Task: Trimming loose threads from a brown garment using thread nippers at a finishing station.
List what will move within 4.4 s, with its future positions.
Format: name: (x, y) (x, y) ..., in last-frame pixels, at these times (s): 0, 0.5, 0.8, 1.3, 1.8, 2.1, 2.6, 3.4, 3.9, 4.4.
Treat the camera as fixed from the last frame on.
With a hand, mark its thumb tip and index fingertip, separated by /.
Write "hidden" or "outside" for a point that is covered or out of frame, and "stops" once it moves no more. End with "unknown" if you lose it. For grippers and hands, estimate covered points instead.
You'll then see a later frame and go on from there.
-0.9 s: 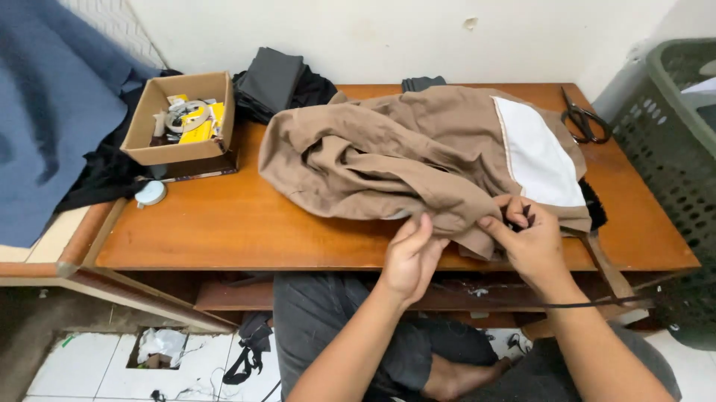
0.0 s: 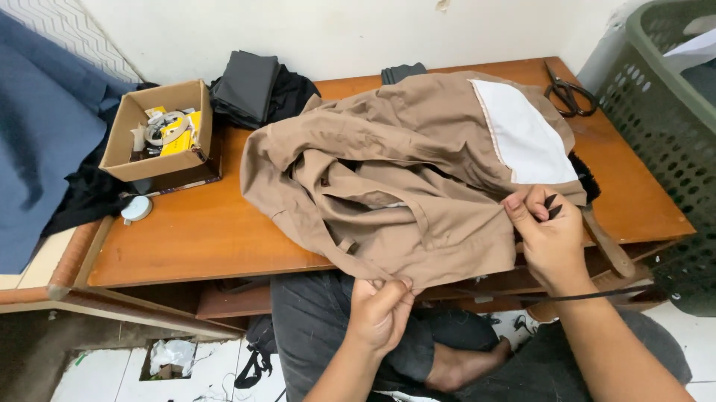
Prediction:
small black thread nippers: (552, 208) (549, 224) (548, 234) (545, 254) (533, 241) (528, 235) (519, 227) (516, 235) (518, 231) (515, 228)
left hand: (410, 280)/(394, 239) (435, 285)/(419, 246) (443, 284)/(431, 253) (441, 284)/(435, 263) (468, 305)/(461, 265) (401, 254)/(394, 231) (392, 255)/(380, 235) (408, 241)/(390, 253) (367, 251)/(377, 255) (361, 311)/(355, 330)
right hand: (511, 198)/(543, 225) (473, 255)/(522, 282) (468, 244)/(517, 278) (505, 234)/(536, 265) (476, 237)/(507, 264) (488, 224)/(517, 248) (486, 221)/(510, 238) (484, 227)/(509, 248) (483, 225)/(510, 244) (483, 221)/(506, 240)

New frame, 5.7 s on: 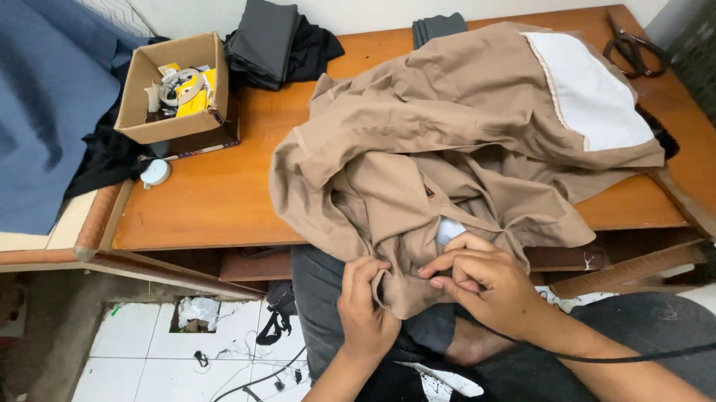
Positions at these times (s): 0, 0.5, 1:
left hand: (386, 287)/(386, 267) (405, 280)/(401, 261) (421, 328)/(383, 274)
right hand: (430, 279)/(441, 290) (434, 288)/(477, 304) (450, 277)/(486, 297)

